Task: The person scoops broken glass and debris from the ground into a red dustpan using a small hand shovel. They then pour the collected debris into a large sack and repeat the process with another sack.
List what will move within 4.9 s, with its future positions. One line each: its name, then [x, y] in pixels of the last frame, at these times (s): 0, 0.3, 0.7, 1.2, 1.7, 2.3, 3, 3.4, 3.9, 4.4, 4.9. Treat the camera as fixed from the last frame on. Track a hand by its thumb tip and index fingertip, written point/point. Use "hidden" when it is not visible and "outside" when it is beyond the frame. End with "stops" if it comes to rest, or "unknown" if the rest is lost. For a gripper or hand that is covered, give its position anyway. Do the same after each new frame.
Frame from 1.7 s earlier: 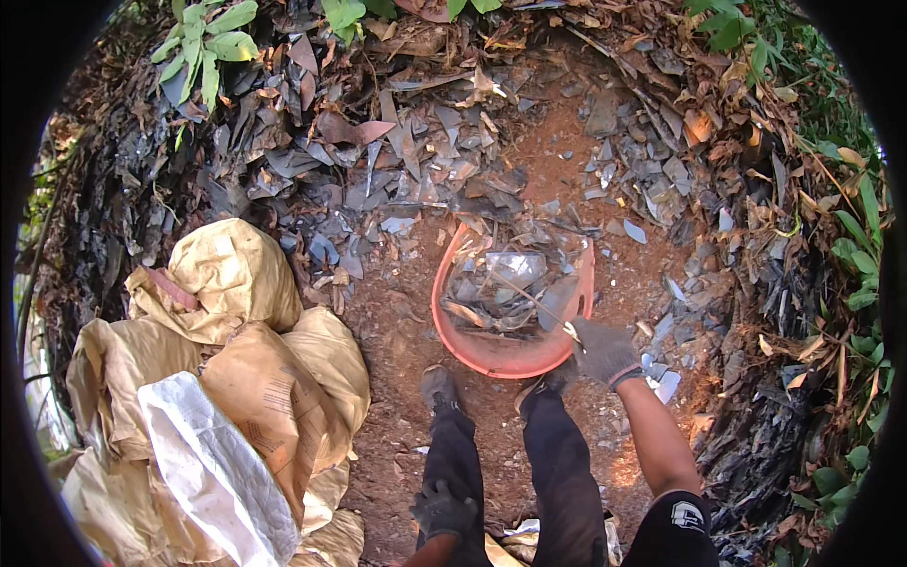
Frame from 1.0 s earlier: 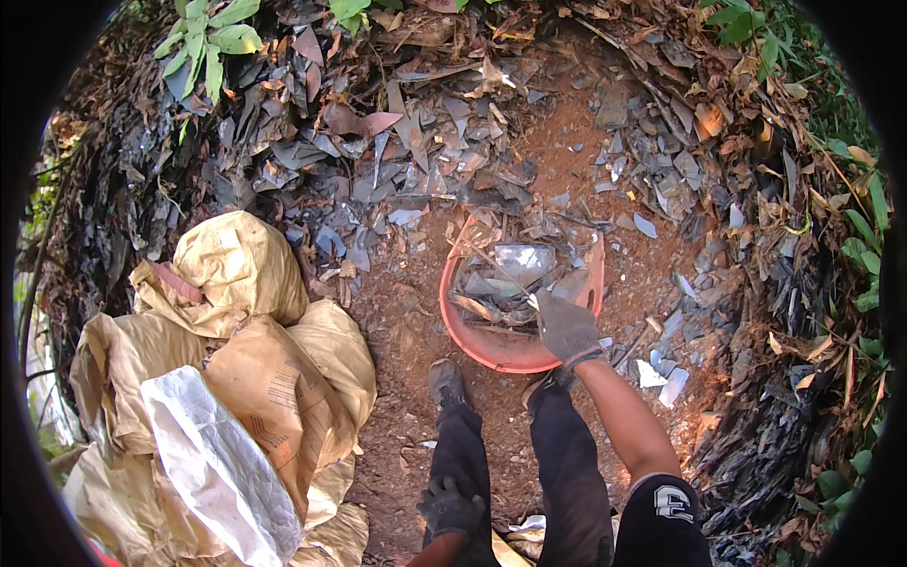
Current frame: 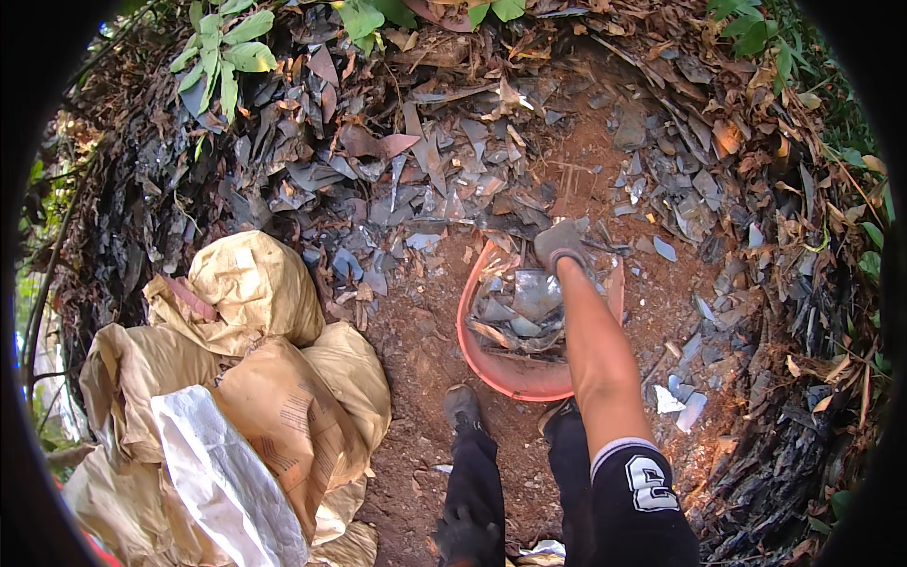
small metal hand rake: [567, 196] [565, 202] [569, 199] [589, 252] [548, 188] [579, 287] [515, 250] [559, 286] [571, 219] [564, 257] [567, 304]
right hand: [547, 234]/[558, 233] [547, 253]/[562, 247] [547, 249]/[560, 246] [582, 307]/[592, 296] [506, 237]/[533, 230] [579, 345]/[591, 329] [540, 311]/[549, 288] [566, 348]/[575, 334] [567, 285]/[581, 276] [544, 307]/[554, 302] [571, 380]/[584, 361]

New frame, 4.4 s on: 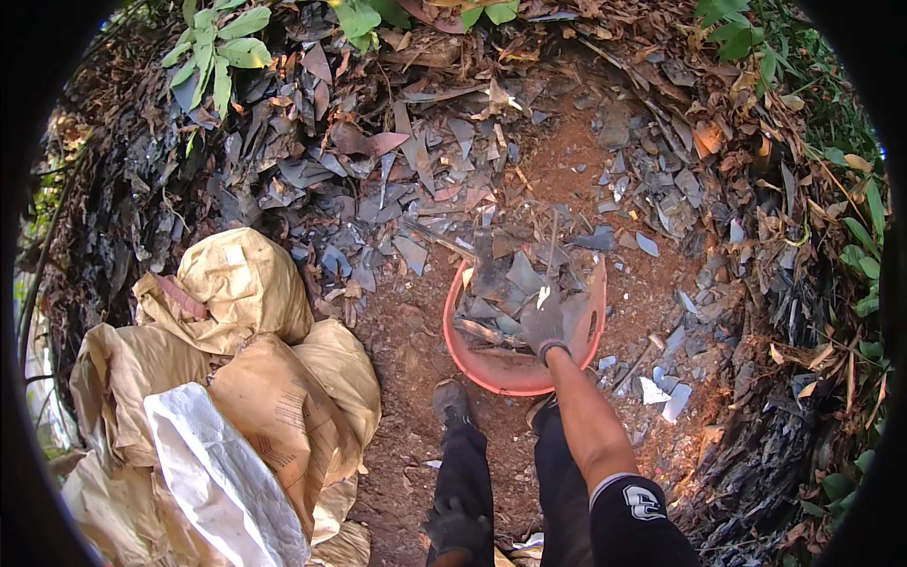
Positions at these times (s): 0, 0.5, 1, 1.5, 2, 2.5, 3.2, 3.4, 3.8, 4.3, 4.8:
small metal hand rake: [551, 252] [556, 298] [463, 286] [602, 344] [617, 440] [589, 499] [571, 440] stops
small hammer: [639, 359] [639, 359] [639, 359] [639, 359] [639, 359] [639, 359] [643, 357] [643, 353] [651, 349] [566, 331] [544, 305]
large glass piece with long thick edge: [453, 247] [453, 247] [461, 284] [477, 285] [477, 285] [488, 289] [502, 321] [496, 321] [492, 316] [491, 332] [512, 386]
left hand: [484, 520]/[452, 503] [481, 518]/[450, 501] [485, 515]/[454, 499] [487, 516]/[454, 497] [407, 350]/[386, 321] [452, 362]/[444, 362] [474, 419]/[466, 421] [476, 418]/[467, 421] [493, 393]/[479, 400] [494, 392]/[479, 389] [501, 440]/[489, 437]
right hand: [533, 302]/[542, 297] [560, 371]/[572, 353] [505, 331]/[507, 315] [611, 386]/[618, 376] [596, 469]/[600, 470] [570, 503]/[573, 505] [610, 381]/[614, 386] [615, 370]/[622, 373] [627, 373]/[614, 379] [546, 360]/[545, 363] [541, 337]/[545, 342]

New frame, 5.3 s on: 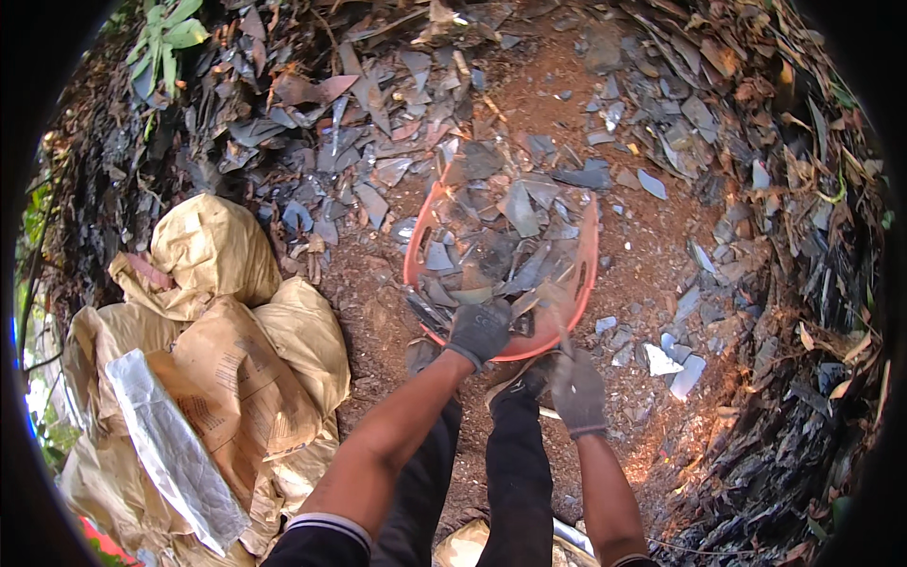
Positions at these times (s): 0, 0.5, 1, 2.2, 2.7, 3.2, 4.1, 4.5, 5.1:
red plastic dustpan: [500, 271] [500, 271] [500, 271] [500, 271] [500, 271] [500, 271] [513, 276] [515, 282] [527, 363]
small hammer: [561, 329] [576, 353] [597, 360] [606, 373] [615, 365] [620, 380] [572, 378] [572, 378] hidden
long blue-gray glass shard: [584, 176] [584, 176] [584, 176] [584, 176] [563, 177] hidden hidden hidden hidden
left hand: [503, 322]/[498, 317] [516, 320]/[504, 268] [472, 182]/[477, 145] [534, 263]/[529, 226] [598, 169]/[595, 164] [544, 316]/[533, 262] [436, 263]/[435, 263] [440, 274]/[443, 289] [430, 431]/[431, 430]
right hand: [571, 365]/[574, 361] [567, 384]/[563, 388] [589, 396]/[581, 400] [588, 394]/[579, 401] [595, 393]/[586, 402] [594, 384]/[605, 391] [598, 282]/[606, 293] [589, 275]/[597, 271] [646, 356]/[660, 329]

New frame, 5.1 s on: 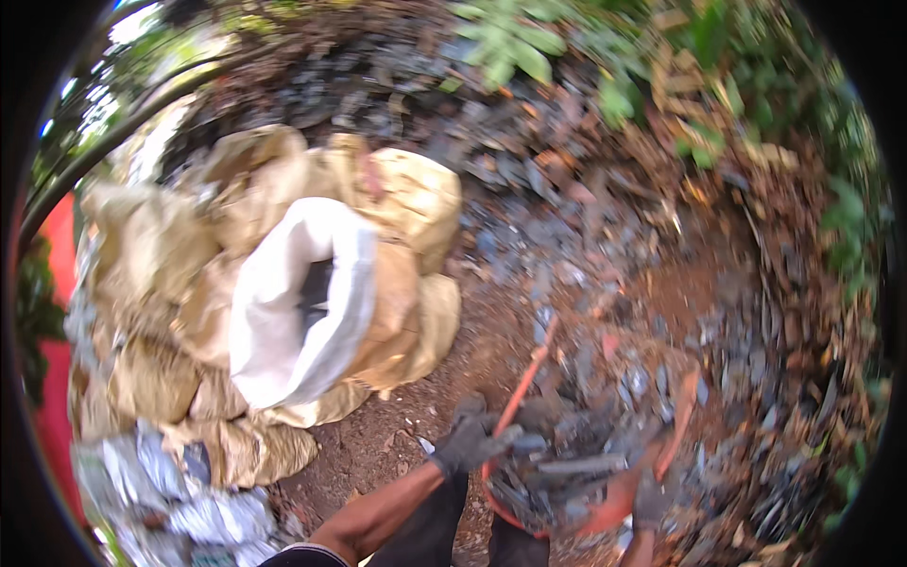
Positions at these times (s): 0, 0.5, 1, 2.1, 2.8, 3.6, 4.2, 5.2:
red plastic dustpan: [592, 432] [440, 497] [294, 405] [334, 358] [201, 309] hidden [558, 531] [479, 474]
tan sack with white lining: [319, 305] [319, 305] [319, 305] [302, 308] [258, 299] [277, 311] [284, 306] [200, 260]
left hand: [515, 436]/[505, 439] outside [330, 489]/[349, 477] [295, 283]/[293, 284] [264, 306]/[261, 323] [328, 383]/[334, 410] [325, 391]/[333, 408] [278, 379]/[285, 393]
right hand: [648, 472]/[664, 461] [692, 478]/[712, 470] [433, 299]/[435, 271] [343, 262]/[355, 250] [220, 197]/[237, 192] unknown

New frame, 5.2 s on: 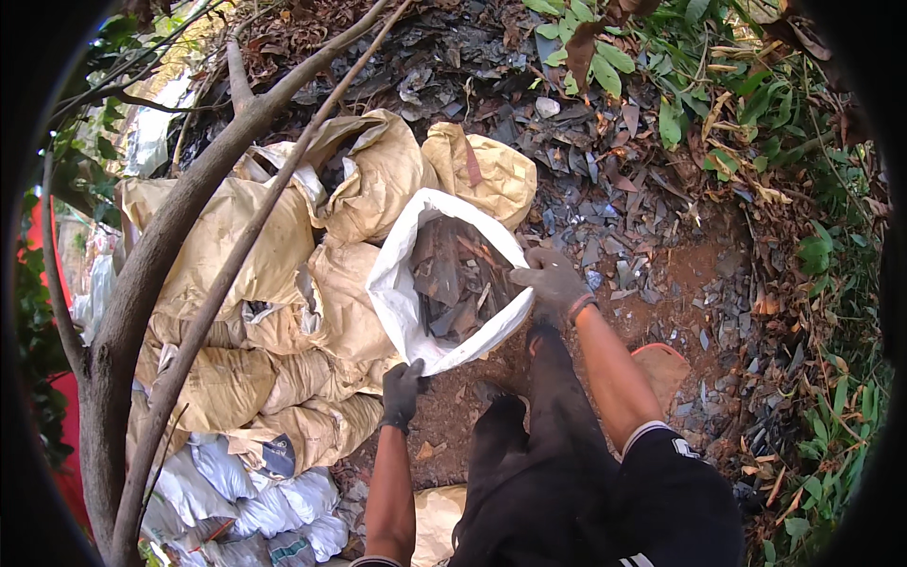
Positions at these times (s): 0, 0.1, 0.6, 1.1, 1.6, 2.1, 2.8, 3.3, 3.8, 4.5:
tan sack with white lining: [451, 281] [456, 276] [438, 280] [458, 301] [458, 301] [458, 301] [458, 301] [458, 301] [458, 301] [507, 295]
broad gray glass shard: hidden hidden hidden hidden [440, 267] [423, 273] [455, 289] [421, 294] [454, 293] hidden
left hand: [417, 361]/[420, 372] [389, 344]/[404, 340] [411, 340]/[415, 332] [402, 424]/[389, 420] [377, 447]/[369, 445] [392, 444]/[381, 441] [389, 436]/[378, 431] [385, 448]/[373, 444] [391, 437]/[381, 431] [462, 335]/[453, 339]
right hand: [519, 267]/[525, 265] [544, 247]/[532, 248] [467, 305]/[453, 275] [455, 297]/[457, 294] [444, 313]/[447, 302] [459, 276]/[461, 286] [474, 296]/[483, 289] [450, 293]/[452, 288] [486, 306]/[497, 293] [572, 285]/[576, 280]

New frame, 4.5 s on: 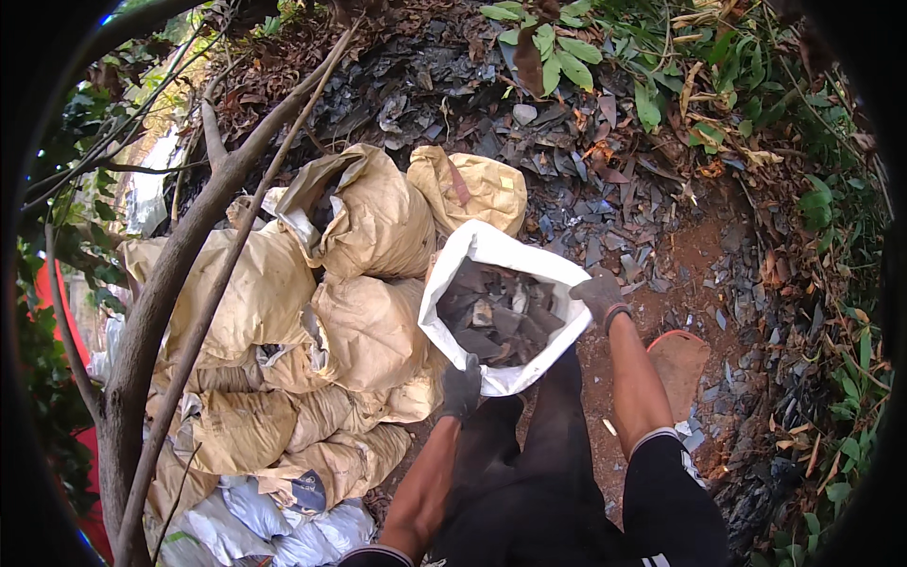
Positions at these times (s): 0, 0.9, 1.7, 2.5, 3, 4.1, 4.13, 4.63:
tan sack with white lining: [503, 308] [480, 307] [482, 290] [452, 303] [483, 318] [453, 329] [446, 325] [453, 307]
left hand: [471, 353]/[463, 358] [396, 321]/[376, 313] [334, 341]/[323, 337] [374, 355]/[360, 349] [362, 372]/[355, 368] [359, 339]/[380, 325] [367, 336]/[386, 322] [391, 330]/[386, 319]
right hand: [573, 287]/[577, 281] [457, 288]/[481, 279] [535, 237]/[538, 225] [529, 293]/[529, 271] [564, 299]/[576, 285] [513, 257]/[510, 263] [505, 261]/[504, 266] [487, 234]/[500, 232]

